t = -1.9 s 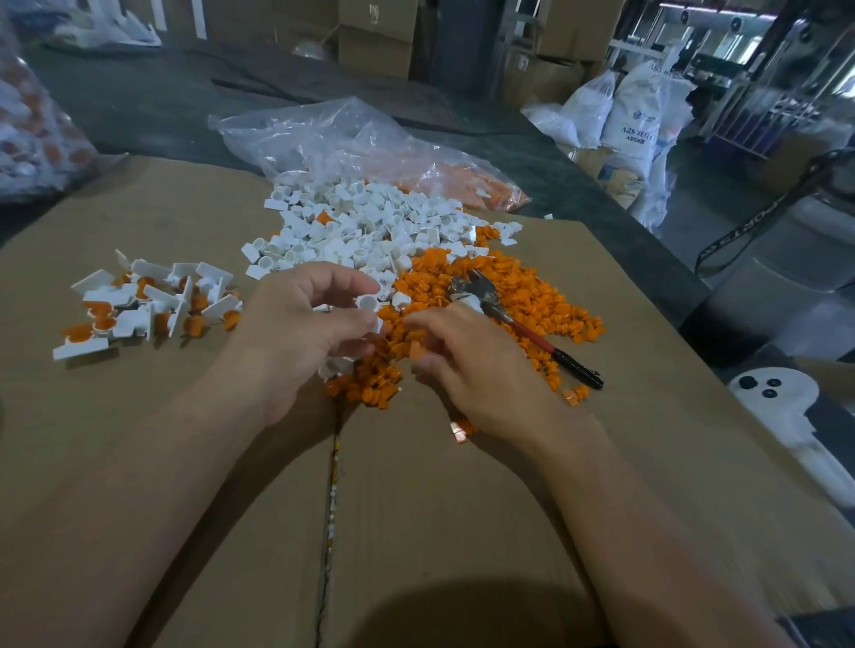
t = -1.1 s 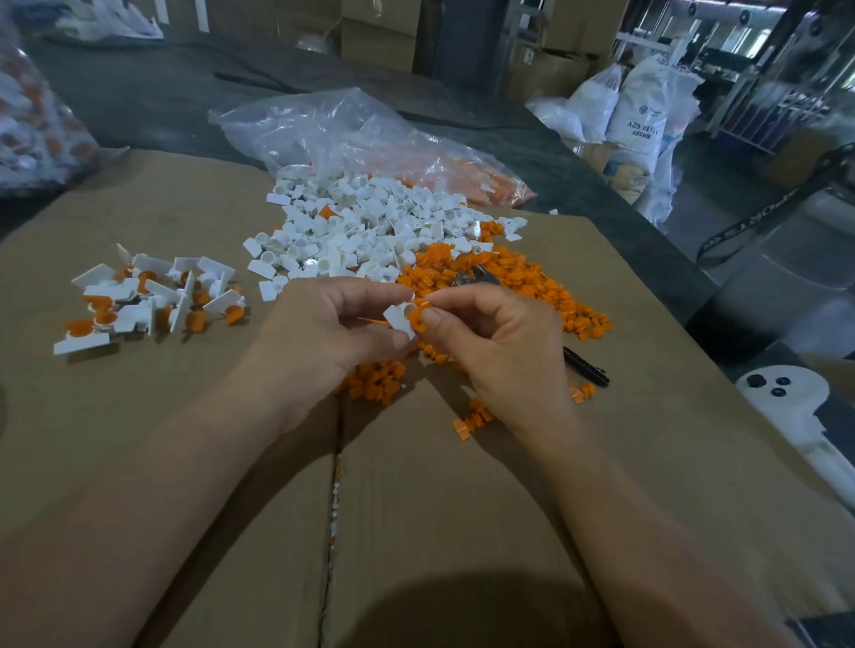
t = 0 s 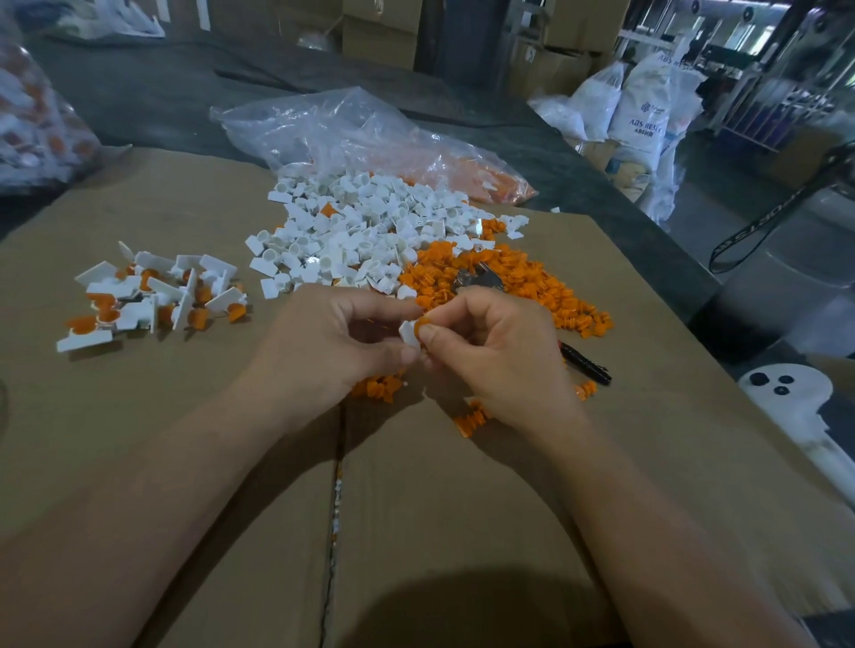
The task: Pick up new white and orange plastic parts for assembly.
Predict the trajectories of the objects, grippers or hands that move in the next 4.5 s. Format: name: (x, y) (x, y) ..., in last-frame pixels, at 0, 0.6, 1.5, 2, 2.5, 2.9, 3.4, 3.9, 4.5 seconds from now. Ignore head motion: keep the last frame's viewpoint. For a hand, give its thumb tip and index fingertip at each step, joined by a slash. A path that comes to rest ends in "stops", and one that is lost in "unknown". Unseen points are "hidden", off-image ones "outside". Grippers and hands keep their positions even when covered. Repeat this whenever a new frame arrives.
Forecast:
white plastic clip: (409, 333) (400, 320) (397, 319) (387, 320) (394, 324) (392, 320) (402, 326) (396, 320) (392, 326)
orange plastic insert: (421, 327) (416, 322) (413, 328) (401, 319) (412, 331) (411, 328) (418, 338) (412, 329) (411, 332)
left hand: (420, 354)/(431, 305) (407, 336)/(421, 302) (412, 340)/(407, 334) (404, 336)/(398, 335) (409, 351)/(405, 348) (411, 345)/(408, 345) (416, 345)/(409, 343) (409, 341)/(403, 338) (414, 349)/(407, 350)
right hand: (416, 326)/(418, 331) (404, 337)/(423, 307) (405, 352)/(399, 316) (404, 349)/(396, 309) (401, 348)/(392, 311) (397, 353)/(397, 294) (418, 331)/(403, 328) (412, 332)/(398, 307) (404, 348)/(397, 301)

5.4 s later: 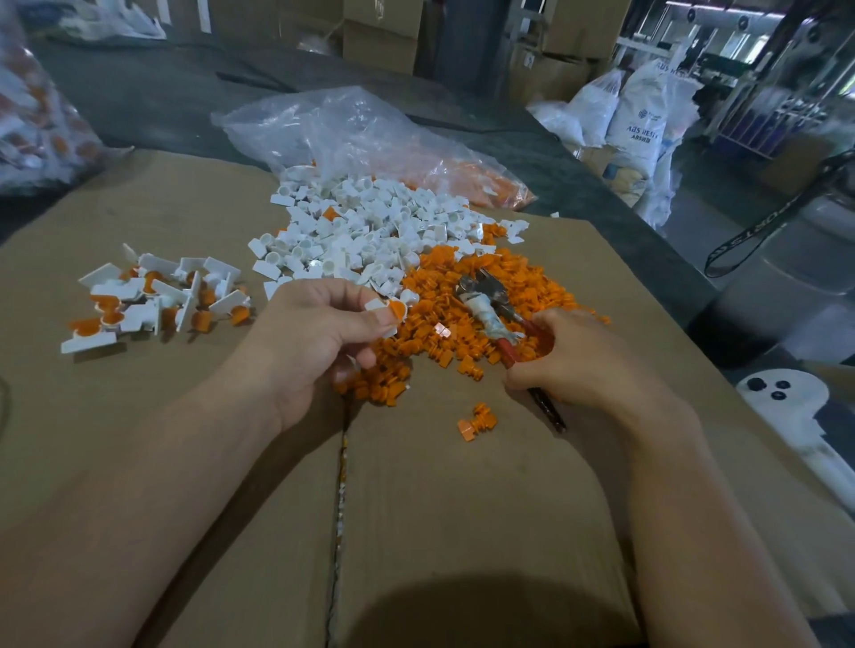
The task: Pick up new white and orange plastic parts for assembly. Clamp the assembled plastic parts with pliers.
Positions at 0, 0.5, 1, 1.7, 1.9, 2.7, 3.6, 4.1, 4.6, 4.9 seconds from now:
red-and-black handled pliers: (508, 349) (537, 307) (493, 319) (475, 330) (472, 332) (518, 318) (502, 344) (569, 354) stops
white plastic clip: (379, 309) (369, 292) (365, 271) (363, 277) (360, 277) (288, 299) hidden hidden hidden hidden
orange plastic insert: (397, 310) (387, 291) (384, 269) (381, 275) (377, 275) (296, 290) hidden hidden hidden hidden
white plastic clip: hidden hidden hidden hidden hidden hidden (356, 310) (367, 307) (392, 304) (406, 312)
left hand: (393, 320)/(381, 319) (384, 300)/(373, 300) (382, 274)/(369, 276) (379, 282)/(367, 283) (375, 284)/(363, 286) (281, 263)/(297, 271) (355, 298)/(355, 288) (376, 284)/(384, 279) (386, 309)/(400, 283) (415, 310)/(407, 308)
right hand: (500, 379)/(523, 336) (544, 322)/(530, 299) (485, 328)/(480, 281) (459, 341)/(461, 340) (451, 338)/(463, 343) (483, 327)/(521, 291) (463, 356)/(504, 302) (403, 341)/(403, 314) (424, 322)/(428, 322) (432, 306)/(438, 307)

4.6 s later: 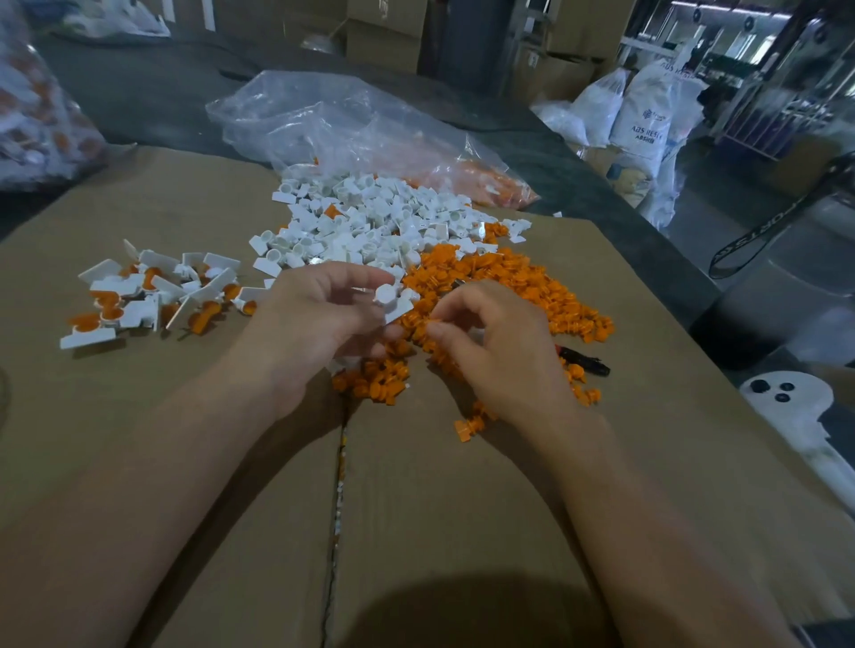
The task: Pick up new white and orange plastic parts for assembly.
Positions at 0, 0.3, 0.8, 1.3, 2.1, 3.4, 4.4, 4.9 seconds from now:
white plastic clip: (393, 302) (407, 310) (415, 305) (412, 329) (407, 305) (402, 307) (402, 317) (392, 313)
orange plastic insert: (430, 322) (436, 307) (426, 316) (425, 319) (428, 309) (418, 317) (418, 329) (410, 319)
left hand: (386, 307)/(400, 281) (416, 308)/(408, 306) (415, 290)/(414, 312) (417, 325)/(430, 292) (423, 328)/(405, 325) (413, 319)/(431, 289) (416, 333)/(409, 335) (416, 334)/(396, 329)
right hand: (425, 321)/(428, 321) (432, 305)/(438, 305) (420, 318)/(426, 316) (417, 321)/(422, 319) (423, 313)/(428, 315) (398, 332)/(424, 324) (415, 325)/(404, 318) (404, 344)/(398, 309)

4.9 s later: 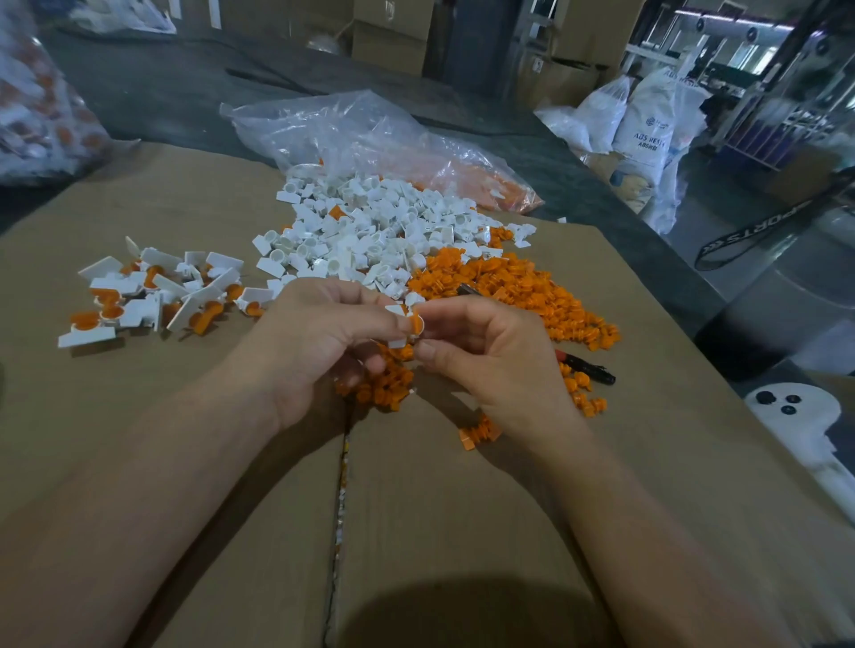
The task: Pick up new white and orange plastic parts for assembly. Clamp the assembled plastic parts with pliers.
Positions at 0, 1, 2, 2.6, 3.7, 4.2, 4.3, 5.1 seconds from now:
red-and-black handled pliers: (566, 358) (566, 358) (510, 370) (516, 342) (482, 339) (472, 343) (472, 344) (511, 326)
white plastic clip: (398, 317) (402, 315) (395, 308) (386, 300) (371, 269) (359, 274) (358, 274) (287, 282)
orange plastic insert: (415, 323) (421, 326) (413, 315) (404, 307) (390, 267) (379, 273) (377, 274) (297, 274)
left hand: (422, 338)/(401, 333) (417, 330)/(411, 331) (409, 320)/(401, 317) (400, 314)/(394, 310) (390, 276)/(382, 273) (379, 275)/(369, 281) (376, 277)/(368, 283) (285, 251)/(298, 252)
right hand: (409, 348)/(405, 313) (415, 352)/(411, 304) (486, 398)/(519, 333) (506, 360)/(518, 329) (471, 354)/(458, 329) (466, 357)/(458, 349) (463, 357)/(458, 352) (477, 336)/(512, 290)

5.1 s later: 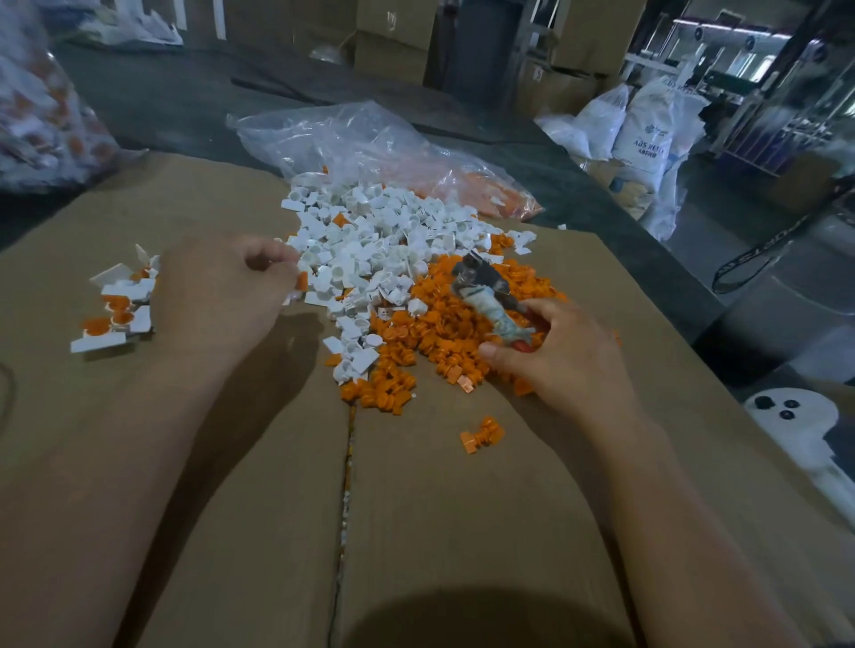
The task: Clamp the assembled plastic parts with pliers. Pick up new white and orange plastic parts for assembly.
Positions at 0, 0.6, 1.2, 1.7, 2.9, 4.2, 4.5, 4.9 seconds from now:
red-and-black handled pliers: (512, 331) (507, 348) (506, 355) (575, 367) stops
white plastic clip: hidden hidden hidden (375, 286) (422, 340) (416, 337) stops
left hand: (291, 258)/(303, 260) (256, 295)/(270, 269) (286, 294)/(299, 297) (382, 283)/(387, 275) (423, 333)/(432, 329) (418, 334)/(438, 324) (417, 332)/(428, 323) (426, 337)/(424, 333)
right hand: (478, 342)/(512, 296) (469, 357)/(509, 308) (466, 357)/(508, 307) (432, 356)/(443, 342) (432, 335)/(448, 308) (418, 342)/(424, 319) (419, 345)/(426, 307) (411, 362)/(419, 309)

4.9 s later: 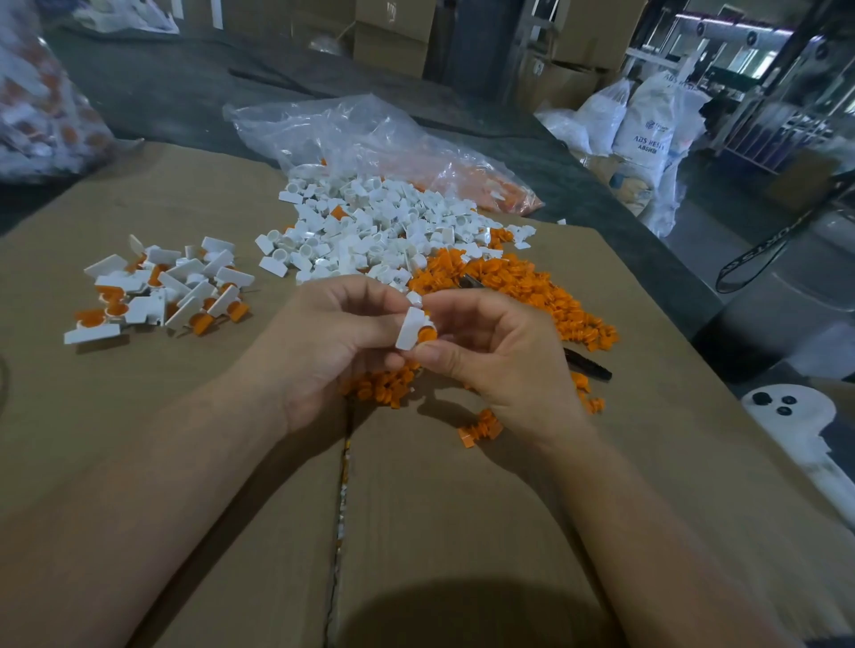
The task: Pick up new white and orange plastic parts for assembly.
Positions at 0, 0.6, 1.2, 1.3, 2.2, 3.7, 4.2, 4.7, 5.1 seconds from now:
red-and-black handled pliers: (576, 359) (576, 359) (576, 359) (576, 359) (576, 359) (576, 359) (576, 359) (576, 359) (510, 362)
left hand: (425, 331)/(423, 327) (426, 347)/(419, 344) (422, 346)/(416, 347) (422, 346)/(417, 347) (423, 342)/(417, 349) (419, 343)/(414, 342) (424, 342)/(415, 344) (420, 344)/(416, 348) (422, 343)/(408, 340)
right hand: (410, 355)/(419, 301) (412, 366)/(422, 312) (414, 353)/(409, 318) (414, 353)/(408, 314) (426, 337)/(412, 334) (411, 355)/(414, 317) (410, 360)/(419, 332) (409, 359)/(415, 327) (478, 317)/(488, 298)

